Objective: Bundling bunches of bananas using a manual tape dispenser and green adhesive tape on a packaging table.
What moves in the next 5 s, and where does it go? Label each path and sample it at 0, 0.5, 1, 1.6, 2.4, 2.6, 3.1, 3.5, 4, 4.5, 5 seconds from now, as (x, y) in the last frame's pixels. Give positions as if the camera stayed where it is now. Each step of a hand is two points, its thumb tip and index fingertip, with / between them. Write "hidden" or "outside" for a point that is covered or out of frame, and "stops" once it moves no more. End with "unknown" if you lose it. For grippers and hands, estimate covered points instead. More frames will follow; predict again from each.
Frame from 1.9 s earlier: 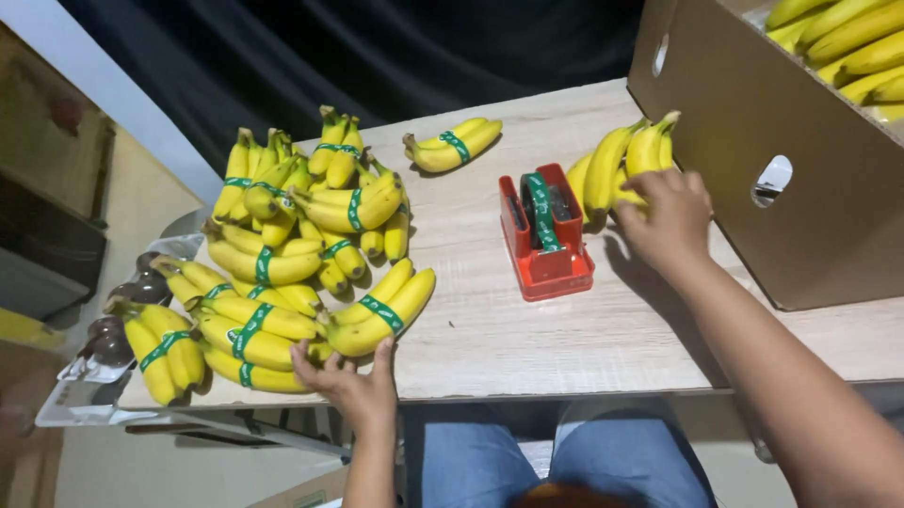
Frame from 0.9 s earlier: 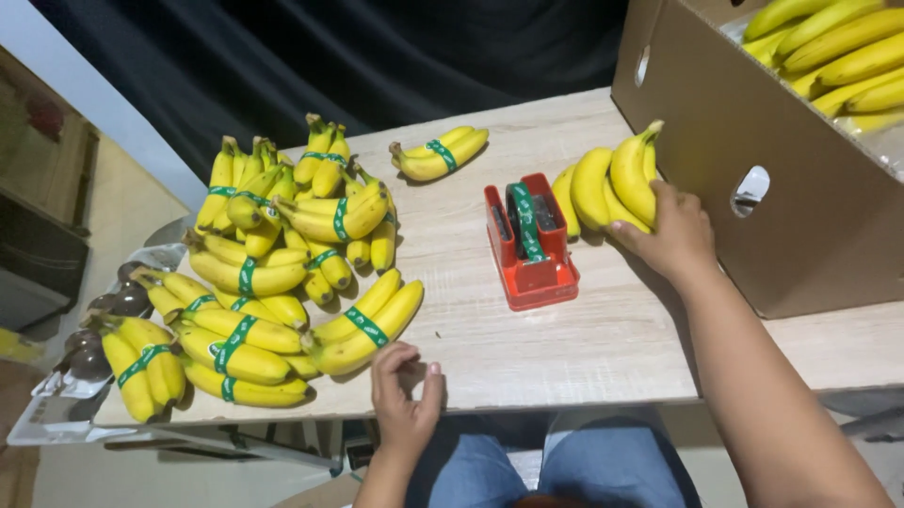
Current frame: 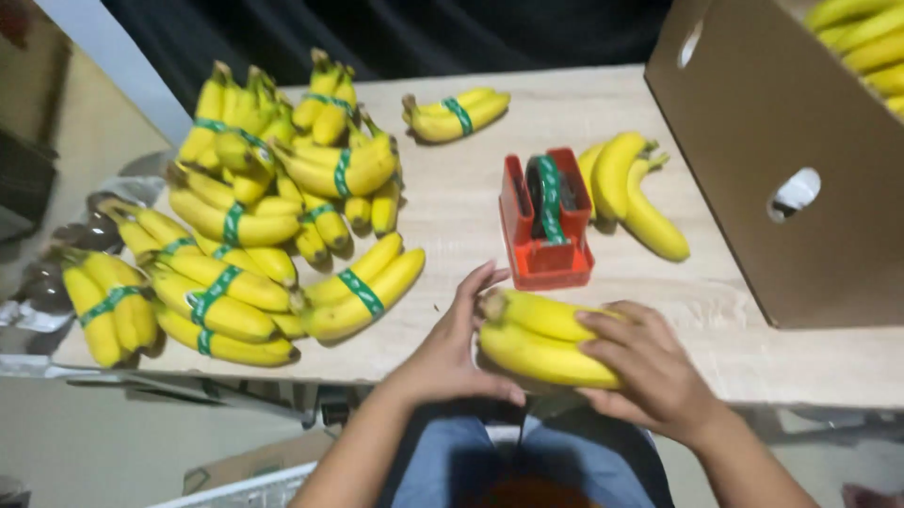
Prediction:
small yellow banana bunch: (548, 340) (554, 345) (560, 351) (562, 329) (562, 333) (569, 332) (589, 349) (603, 345) (601, 346) (597, 338) (598, 386)
left hand: (519, 396)/(481, 264) (533, 396)/(519, 305) (534, 391)/(522, 307) (555, 371)/(531, 290) (550, 374)/(529, 297) (550, 369)/(533, 297) (563, 388)/(539, 310) (577, 392)/(548, 313) (577, 394)/(533, 306) (569, 387)/(528, 296) (566, 447)/(527, 343)
right hand: (584, 388)/(590, 346) (578, 385)/(580, 345) (605, 343)/(605, 302) (558, 224)/(556, 232) (607, 343)/(602, 341) (626, 416)/(626, 427) (637, 486)/(629, 487) (626, 466)/(622, 481) (593, 370)/(590, 369) (589, 306)/(600, 284) (562, 278)/(562, 259)

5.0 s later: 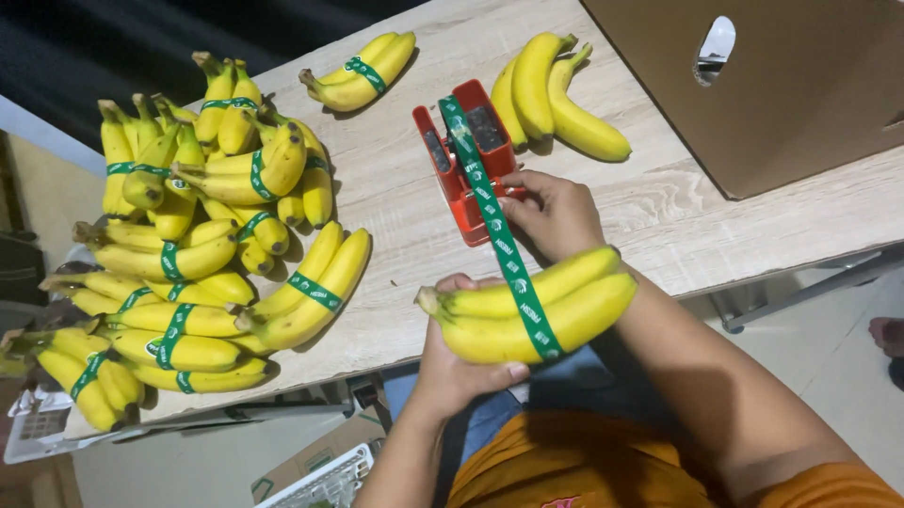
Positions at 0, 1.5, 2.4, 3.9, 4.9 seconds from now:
small yellow banana bunch: (531, 310) (524, 375) (489, 299) (378, 127) (368, 130)
pair of long yellow bananas: (557, 97) (557, 97) (557, 97) (557, 97) (565, 37)
left hand: (526, 374)/(473, 285) (504, 450)/(461, 338) (481, 329)/(448, 284) (390, 148)/(323, 150) (437, 201)/(432, 188)
right hand: (502, 208)/(497, 188) (520, 267)/(517, 254) (515, 333)/(522, 344) (605, 201)/(601, 189) (582, 35)/outside

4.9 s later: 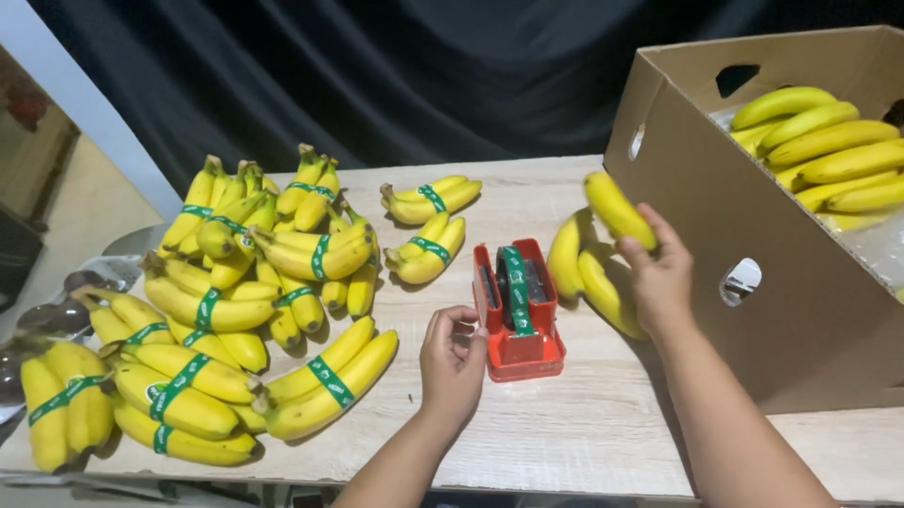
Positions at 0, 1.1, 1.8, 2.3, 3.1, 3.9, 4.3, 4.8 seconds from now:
pair of long yellow bananas: (614, 233) (624, 285) (644, 264) (462, 437) (437, 441) (439, 431) (444, 437) (488, 458)
left hand: (478, 333)/(477, 320) (527, 379)/(488, 347) (499, 351)/(483, 361) (447, 383)/(460, 353) (374, 405)/(427, 372) (405, 422)/(422, 371) (442, 456)/(420, 378) outside/(420, 420)
right hand: (629, 236)/(646, 206) (650, 332)/(641, 312) (628, 318)/(656, 299) outside/(494, 463) outside/(489, 472) (453, 477)/(476, 437) (463, 492)/(476, 444) outside/(606, 380)

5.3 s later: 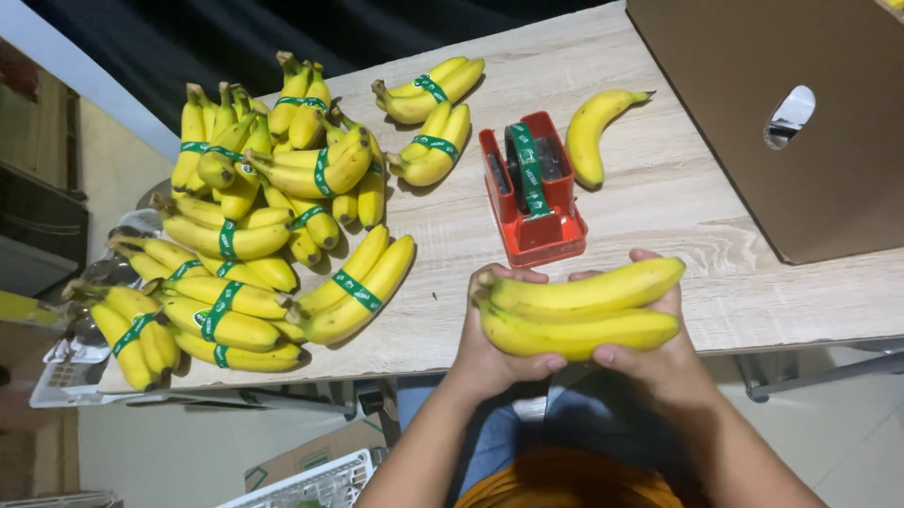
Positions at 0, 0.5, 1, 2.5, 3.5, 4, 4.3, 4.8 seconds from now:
pair of long yellow bananas: (579, 313) (573, 287) (570, 279) (561, 284) (568, 291) (566, 290) (565, 298) (594, 374)
left hand: (560, 364)/(512, 280) (571, 327)/(511, 254) (569, 315)/(513, 246) (556, 320)/(502, 256) (555, 310)/(512, 267) (554, 317)/(516, 267) (538, 321)/(526, 270) (565, 400)/(533, 336)
right hand: (602, 352)/(639, 254) (556, 207)/(560, 209) (534, 190)/(542, 201) (664, 453)/(647, 438) (588, 335)/(590, 355) (582, 318)/(580, 331) (566, 269)/(572, 247) (549, 238)/(546, 219)

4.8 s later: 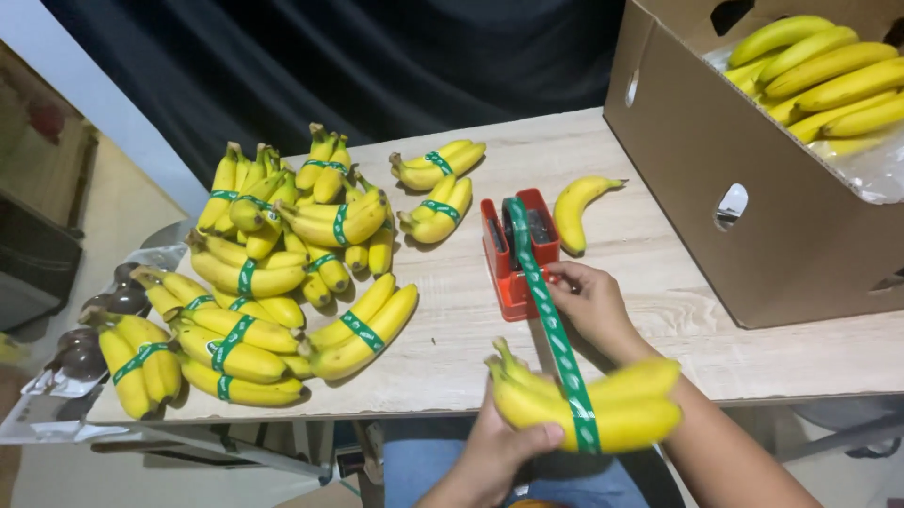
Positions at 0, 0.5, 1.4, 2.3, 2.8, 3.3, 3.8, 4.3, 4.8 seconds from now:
pair of long yellow bananas: (582, 408) (577, 425) (583, 452) (509, 351) (521, 361) (528, 424) (358, 271) (341, 277) (341, 277)
left hand: (556, 429)/(527, 373) (553, 440)/(534, 388) (546, 486)/(515, 392) (455, 366)/(473, 341) (499, 396)/(467, 351) (528, 485)/(476, 404) (350, 287)/(327, 205) (310, 290)/(242, 257) (489, 385)/(498, 346)
right hand: (542, 289)/(540, 273) (536, 299)/(529, 281) (561, 306)/(557, 298) (540, 448)/(571, 467) (541, 409)/(549, 424) (616, 449)/(597, 458) (711, 444)/(692, 433) (708, 454)/(689, 447) (690, 436)/(696, 438)

